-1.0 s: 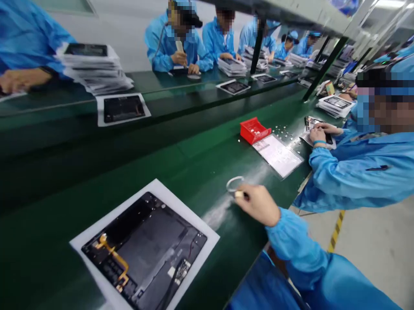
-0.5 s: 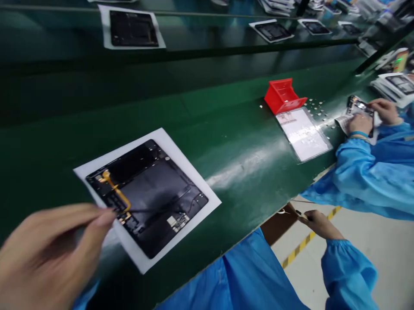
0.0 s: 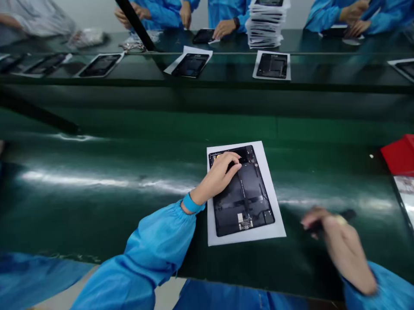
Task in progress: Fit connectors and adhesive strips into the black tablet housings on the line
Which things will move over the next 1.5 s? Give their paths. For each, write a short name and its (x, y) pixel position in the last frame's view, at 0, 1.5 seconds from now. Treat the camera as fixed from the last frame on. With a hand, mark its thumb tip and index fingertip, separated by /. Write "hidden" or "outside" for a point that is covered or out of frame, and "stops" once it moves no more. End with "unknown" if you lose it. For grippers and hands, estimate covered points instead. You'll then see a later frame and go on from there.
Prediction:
black tweezers with yellow tape: (333, 221) (252, 225)
black adhesive strip: (244, 191) (240, 183)
right hand: (305, 207)/(292, 218) (258, 212)/(255, 223)

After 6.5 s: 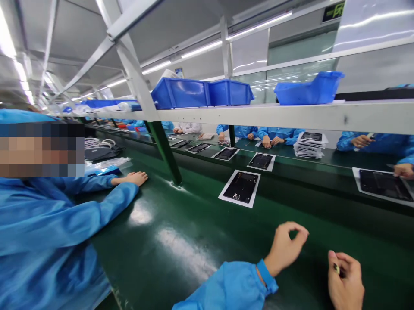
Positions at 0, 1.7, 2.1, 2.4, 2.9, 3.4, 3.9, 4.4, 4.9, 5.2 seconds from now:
black tweezers with yellow tape: (337, 269) hidden hidden hidden (345, 273) (334, 276) (328, 275) (331, 273) (342, 273) (346, 289)

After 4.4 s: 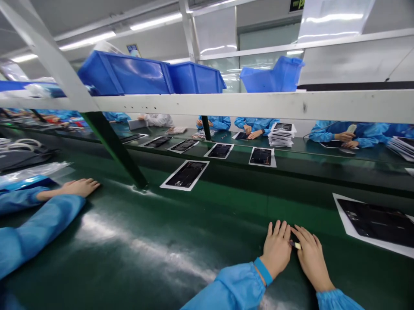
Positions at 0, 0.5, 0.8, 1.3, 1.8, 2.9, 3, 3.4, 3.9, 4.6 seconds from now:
black tweezers with yellow tape: (296, 245) (304, 243) (307, 256) (319, 264) (317, 259) (318, 261) (318, 261) (317, 261) stops
left hand: (293, 242)/(291, 226) (306, 268)/(303, 245) (307, 270)/(306, 242) (307, 271)/(303, 243) (300, 268)/(302, 241) (305, 267)/(303, 241) stops
right hand: (303, 246)/(292, 230) (306, 247)/(296, 238) (305, 242)/(299, 227) (308, 237)/(301, 232) (302, 237)/(295, 234) (302, 237)/(295, 234) (303, 237)/(296, 234) (301, 237)/(295, 233) stops

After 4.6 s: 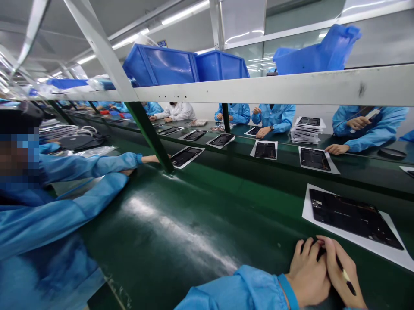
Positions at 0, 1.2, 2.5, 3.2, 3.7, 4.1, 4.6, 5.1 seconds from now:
black tablet housing on white sheet: (352, 218) (352, 218) (316, 268) (315, 272) outside outside stops
black tweezers with yellow tape: (344, 274) (352, 252) (369, 263) (373, 273) (377, 303) outside outside outside
left hand: (333, 276)/(330, 251) (290, 212)/(286, 203) outside (272, 258)/(275, 249) outside (322, 285)/(319, 275) (324, 287)/(318, 281) (316, 286)/(315, 290)
right hand: (326, 244)/(319, 237) (341, 247)/(335, 238) (365, 258)/(355, 249) (369, 270)/(356, 258) (369, 299)/(354, 292) (356, 293)/(343, 290) (355, 293)/(346, 295) (337, 296)/(338, 300)

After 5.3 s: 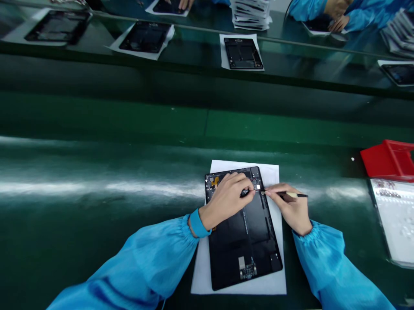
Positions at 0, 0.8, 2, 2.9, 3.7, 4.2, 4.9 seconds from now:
black tweezers with yellow tape: (288, 195) (289, 192) (283, 191) (286, 192) (293, 188) (286, 193) (245, 301)
black adhesive strip: hidden hidden hidden hidden hidden (243, 223) (236, 267)
left hand: (252, 191)/(251, 193) (251, 191)/(250, 195) (250, 191)/(250, 195) (252, 191)/(252, 190) (250, 192)/(253, 188) (241, 199)/(241, 194) (235, 278)/(232, 279)
right hand: (268, 192)/(268, 194) (268, 190)/(269, 190) (263, 191)/(264, 191) (268, 190)/(269, 191) (274, 187)/(275, 186) (277, 192)/(267, 191) (250, 280)/(237, 262)

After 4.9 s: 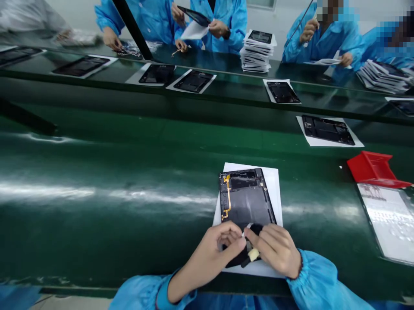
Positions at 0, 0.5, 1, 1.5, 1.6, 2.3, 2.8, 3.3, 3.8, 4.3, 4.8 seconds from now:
black tablet housing on white sheet: (247, 212) (247, 212) (247, 212) (247, 212) (247, 212) (247, 212) (247, 212) (247, 212) (247, 212) (238, 211) (216, 123)
black tweezers with yellow tape: (252, 256) (268, 263) (294, 215) (322, 204) (319, 204) (265, 224) (268, 226) (256, 212) (271, 204) (295, 204) (284, 192)
curled white backing strip: (246, 229) (258, 230) (272, 225) (318, 196) (318, 195) (310, 192) stops
black adhesive strip: (245, 232) (256, 233) (252, 254) (254, 243) (255, 240) (252, 205) (252, 205) (252, 204) (252, 204) (248, 204) hidden
left hand: (245, 239)/(242, 246) (254, 239)/(262, 243) (237, 267)/(240, 258) unknown
right hand: (256, 241)/(246, 231) (272, 251)/(259, 235) (286, 216)/(281, 216) (315, 199)/(315, 202) (310, 201)/(311, 206) (270, 220)/(258, 210) (269, 222)/(259, 214) (256, 206)/(251, 211) (269, 198)/(262, 205) (287, 194)/(275, 197) (280, 187)/(271, 194)

